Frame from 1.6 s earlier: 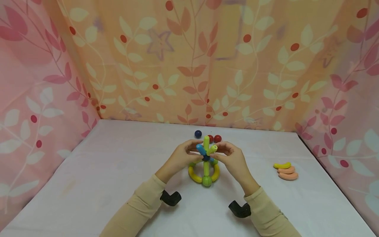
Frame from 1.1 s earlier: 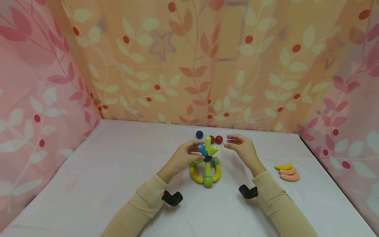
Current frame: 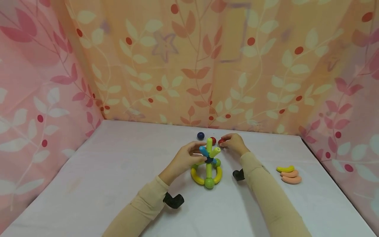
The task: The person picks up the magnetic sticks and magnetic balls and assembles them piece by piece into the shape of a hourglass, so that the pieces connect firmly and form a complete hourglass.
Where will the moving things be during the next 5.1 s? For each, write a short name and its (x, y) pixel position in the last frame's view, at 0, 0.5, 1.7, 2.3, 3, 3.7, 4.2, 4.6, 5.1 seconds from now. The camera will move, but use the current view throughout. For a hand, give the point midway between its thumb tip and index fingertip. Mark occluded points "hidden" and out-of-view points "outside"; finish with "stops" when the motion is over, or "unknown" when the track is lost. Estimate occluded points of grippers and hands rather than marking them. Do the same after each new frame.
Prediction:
red magnetic ball: (221, 142) (216, 131) (210, 133) (211, 134) (202, 135) stops
red magnetic ball: (213, 141) (213, 141) (213, 141) (213, 141) (213, 141) (213, 141) (214, 143) (220, 135) (224, 138)
left hand: (206, 151) (206, 151) (206, 151) (206, 153) (206, 154) (199, 141) (199, 138) stops
right hand: (220, 140) (216, 129) (213, 130) (218, 161) (211, 156) (212, 138) (214, 142) (219, 134) (225, 137)

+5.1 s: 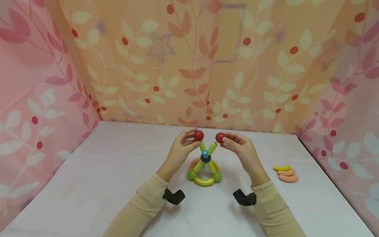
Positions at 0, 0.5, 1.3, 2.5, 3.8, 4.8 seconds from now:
dark blue magnetic ball: hidden hidden hidden hidden (181, 142) (200, 145)
left hand: (198, 136) (198, 137) (199, 137) (195, 131) (181, 141) (200, 147)
right hand: (222, 136) (220, 138) (215, 172) (218, 171) (216, 175) (212, 174)

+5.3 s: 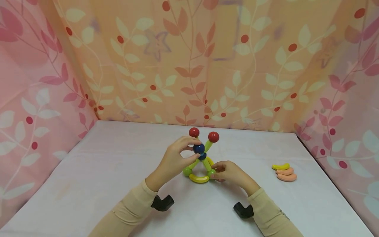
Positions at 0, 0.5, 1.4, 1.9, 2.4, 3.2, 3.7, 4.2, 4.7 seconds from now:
yellow curved magnetic stick: (281, 167) (281, 167) (279, 168) (272, 163) (265, 159) (225, 153) (220, 151) (217, 150) (216, 149)
right hand: (210, 174) (210, 174) (276, 161) unknown

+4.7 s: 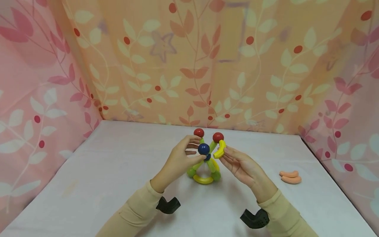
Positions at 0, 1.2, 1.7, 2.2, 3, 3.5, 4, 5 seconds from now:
red magnetic ball: (199, 133) (199, 133) (199, 133) (199, 133) (207, 133) (209, 132) (217, 134) (222, 136)
red magnetic ball: (218, 138) (218, 138) (218, 138) (218, 138) (224, 143) (225, 144) (223, 151) (213, 151)
dark blue magnetic ball: (204, 149) (205, 152) (205, 152) (205, 153) (196, 148) (196, 147) (195, 140) (200, 132)
yellow curved magnetic stick: (221, 150) (218, 146) (218, 146) (219, 146) (213, 151) (211, 151) (206, 150) (200, 143)
left hand: (203, 150) (206, 153) (203, 152) (204, 157) (203, 158) (193, 164) (193, 165) (197, 157)
right hand: (224, 147) (222, 144) (224, 145) (216, 160) (218, 161) (215, 161) (221, 168) (260, 164)

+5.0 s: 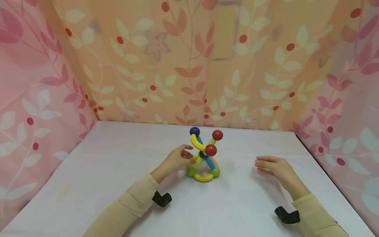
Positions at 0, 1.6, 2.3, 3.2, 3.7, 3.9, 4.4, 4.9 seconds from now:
red magnetic ball: (211, 150) (211, 150) (211, 150) (206, 150) (206, 150) (205, 150) (202, 151) (201, 152)
peach curved magnetic stick: hidden (253, 155) (222, 146) (220, 147) (219, 147) (219, 148) (216, 148) (215, 149)
left hand: (194, 156) (197, 157) (197, 158) (197, 144) (197, 143) (197, 143) (194, 144) (193, 144)
right hand: (255, 161) (255, 149) (224, 140) (222, 140) (221, 140) (220, 141) (218, 141) (216, 141)

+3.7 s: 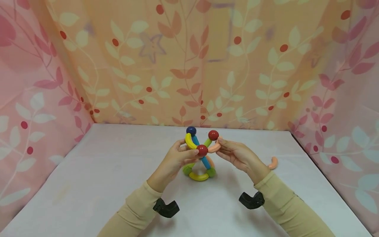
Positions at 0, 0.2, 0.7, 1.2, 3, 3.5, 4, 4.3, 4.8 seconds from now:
red magnetic ball: (213, 135) (213, 135) (213, 135) (213, 135) (213, 135) (213, 135) (213, 135) (215, 140) (214, 144)
red magnetic ball: (202, 151) (201, 151) (199, 152) (197, 153) (197, 152) (197, 152) (197, 152) (189, 149) (185, 145)
dark blue magnetic ball: (191, 131) (191, 131) (191, 131) (191, 131) (191, 131) (191, 131) (191, 131) (197, 130) (203, 130)
yellow curved magnetic stick: (189, 142) (189, 142) (189, 142) (189, 142) (189, 142) (189, 142) (189, 142) (187, 138) (190, 134)
peach curved magnetic stick: (215, 147) (215, 148) (212, 148) (211, 149) (212, 147) (212, 147) (212, 147) (205, 151) (199, 151)
peach curved magnetic stick: (274, 164) (274, 164) (274, 164) (274, 164) (274, 164) (267, 161) (261, 158) (246, 142) (224, 133)
left hand: (193, 144) (193, 144) (191, 145) (189, 145) (184, 139) (188, 159) (188, 167) (189, 164) (191, 162)
right hand: (216, 141) (216, 141) (214, 142) (212, 142) (283, 162) unknown

